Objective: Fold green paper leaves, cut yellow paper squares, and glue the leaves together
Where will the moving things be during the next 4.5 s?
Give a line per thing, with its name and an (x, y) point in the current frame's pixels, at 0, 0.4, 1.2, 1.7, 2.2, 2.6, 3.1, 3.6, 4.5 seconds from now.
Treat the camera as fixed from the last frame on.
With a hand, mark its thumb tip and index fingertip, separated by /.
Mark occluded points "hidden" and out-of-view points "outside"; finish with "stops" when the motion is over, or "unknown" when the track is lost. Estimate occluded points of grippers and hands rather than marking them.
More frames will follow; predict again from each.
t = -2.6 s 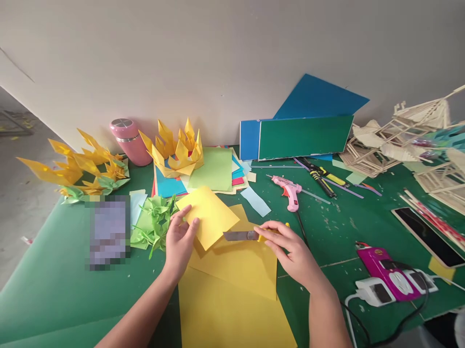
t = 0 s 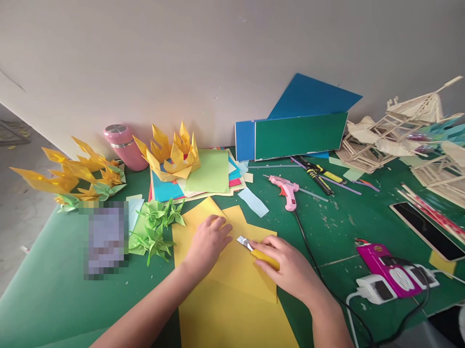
yellow utility knife: (260, 254) (251, 249) (255, 252) (254, 250) (250, 237) (239, 224) (228, 210) (236, 208) (262, 215)
small folded yellow paper: (208, 222) (207, 224) (210, 229) (210, 229) (209, 230) (209, 229) (209, 230) (207, 229) (187, 233)
yellow paper strip: (238, 267) (238, 267) (238, 267) (238, 267) (238, 267) (238, 267) (238, 267) (238, 267) (243, 252)
left hand: (228, 234)/(233, 234) (233, 233)/(232, 224) (232, 234)/(220, 208) (230, 231)/(222, 210) (231, 232)/(221, 209) (230, 232)/(218, 207) (231, 232)/(218, 207) (228, 230)/(223, 212) (225, 229)/(222, 219)
right hand: (260, 258)/(247, 243) (240, 256)/(235, 235) (255, 255)/(241, 238) (259, 255)/(247, 242) (256, 243)/(243, 231) (244, 227)/(234, 218) (232, 214)/(222, 205) (242, 212)/(233, 203) (271, 234)/(272, 231)

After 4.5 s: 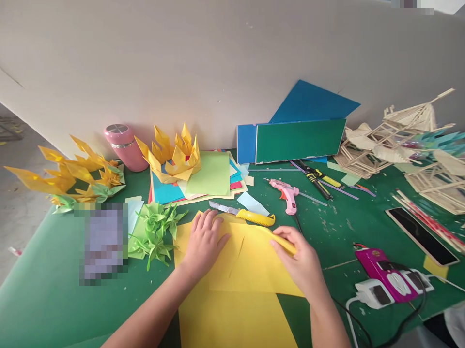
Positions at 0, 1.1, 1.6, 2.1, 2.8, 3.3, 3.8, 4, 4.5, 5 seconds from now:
yellow paper strip: (248, 257) (219, 240) (227, 233) (233, 246) (236, 232) (235, 233) (235, 238) (235, 238) (232, 241) (231, 240)
left hand: (226, 232)/(223, 222) (207, 226)/(208, 209) (205, 221)/(218, 222) (225, 236)/(220, 234) (224, 231)/(217, 225) (222, 230)/(220, 228) (223, 231)/(225, 226) (222, 233)/(227, 223) (217, 234)/(225, 222) (219, 233)/(223, 222)
right hand: (273, 238)/(274, 235) (251, 257)/(235, 261) (248, 227)/(243, 222) (256, 224)/(265, 207) (229, 239)/(236, 219) (228, 240)/(236, 219) (245, 225)/(250, 214) (244, 226)/(250, 213) (240, 229)/(245, 217) (237, 230)/(243, 217)

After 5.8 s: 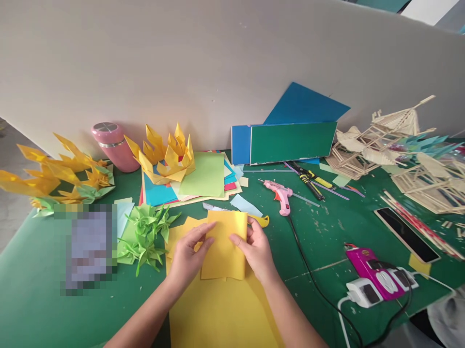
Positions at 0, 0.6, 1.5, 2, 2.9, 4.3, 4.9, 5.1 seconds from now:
yellow utility knife: (254, 218) (254, 218) (254, 218) (254, 218) (254, 218) (252, 236) (256, 255) (254, 254)
yellow paper strip: (225, 245) (214, 247) (215, 247) (217, 247) (216, 248) (217, 258) (210, 242) (210, 242)
left hand: (212, 237)/(216, 224) (200, 237)/(204, 225) (206, 246)/(227, 240) (208, 247)/(227, 244) (229, 268)/(232, 245) (218, 256)/(220, 250) (221, 253)/(213, 246) (218, 244)/(214, 245)
right hand: (230, 233)/(238, 218) (226, 235)/(235, 215) (231, 240)/(229, 242) (230, 241)/(222, 224) (234, 277)/(226, 227) (263, 244)/(251, 229) (269, 258)/(251, 244) (267, 257)/(248, 244)

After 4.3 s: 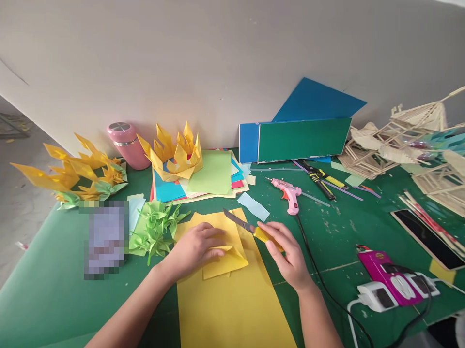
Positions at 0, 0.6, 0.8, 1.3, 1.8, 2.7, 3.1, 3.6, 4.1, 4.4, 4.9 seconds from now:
yellow utility knife: (259, 233) (263, 252) (261, 251) (255, 245) (257, 247) (252, 239) (241, 226) (227, 215) (229, 210) (249, 215) (261, 218)
yellow paper strip: (224, 253) (217, 238) (218, 238) (217, 238) (216, 240) (218, 241) (219, 240) (219, 239) (220, 240) (220, 241) (219, 252)
left hand: (225, 251)/(227, 246) (228, 249)/(220, 241) (225, 239)/(221, 241) (226, 237)/(229, 223) (227, 241)/(229, 224) (228, 242)/(218, 216) (228, 242)/(218, 216) (227, 242)/(217, 215) (227, 242)/(227, 220) (226, 240)/(229, 221) (229, 248)/(226, 232)
right hand: (270, 241)/(257, 226) (276, 255)/(257, 241) (274, 255)/(254, 241) (259, 245)/(246, 235) (260, 248)/(246, 238) (260, 239)/(246, 232) (247, 230)/(235, 222) (230, 219)/(221, 211) (237, 215)/(227, 208) (258, 218)/(250, 209) (250, 246)/(241, 229)

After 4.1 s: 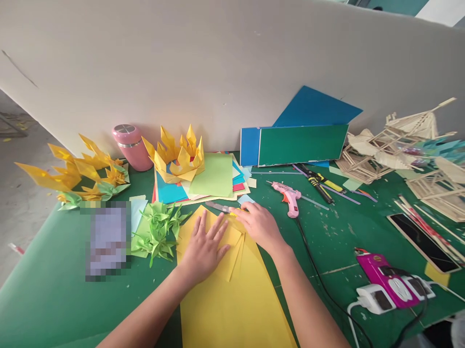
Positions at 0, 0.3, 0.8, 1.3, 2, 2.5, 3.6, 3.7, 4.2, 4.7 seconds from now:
yellow utility knife: (232, 212) (253, 217) (270, 222) stops
yellow paper strip: (223, 242) (223, 243) (223, 253) (226, 263) (218, 284) stops
large yellow paper sheet: (232, 296) (232, 296) (231, 299) (235, 291) (261, 203) (291, 202) (240, 199) (240, 204) (254, 217) (225, 222)
left hand: (229, 244)/(228, 222) (228, 242)/(231, 223) (231, 250)/(228, 234) (234, 256)/(232, 247) (227, 236)/(230, 232) (227, 232)/(222, 219) (235, 237)/(238, 215) (234, 237)/(237, 214) (217, 236)/(223, 218) (208, 216)/(214, 211)
right hand: (239, 217)/(229, 210) (259, 221)/(251, 212) (252, 248)/(243, 232) (253, 237)/(250, 230) (298, 218)/(298, 216) (317, 223)/(318, 221) (250, 232)/(268, 205) (258, 227)/(259, 211) (274, 219)/(278, 208) (254, 244)/(236, 240)

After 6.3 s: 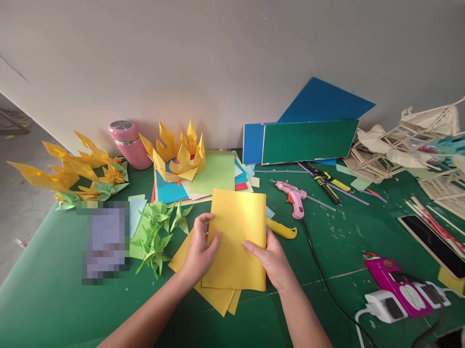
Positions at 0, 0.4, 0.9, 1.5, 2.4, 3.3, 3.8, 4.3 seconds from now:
large yellow paper sheet: (236, 239) (236, 240) (227, 254) (221, 256) (223, 255) (222, 255) (222, 256) (221, 249)
left hand: (220, 231)/(214, 219) (215, 233)/(217, 220) (205, 241)/(216, 228) (198, 249)/(211, 234) (203, 247)/(215, 232) (211, 252)/(233, 239) (238, 264)/(233, 237) (235, 255)/(234, 232)
right hand: (244, 240)/(248, 222) (243, 240)/(247, 222) (242, 240)/(247, 221) (234, 242)/(238, 224) (247, 244)/(243, 248) (246, 246)/(238, 213) (245, 245)/(239, 217) (249, 255)/(241, 227)

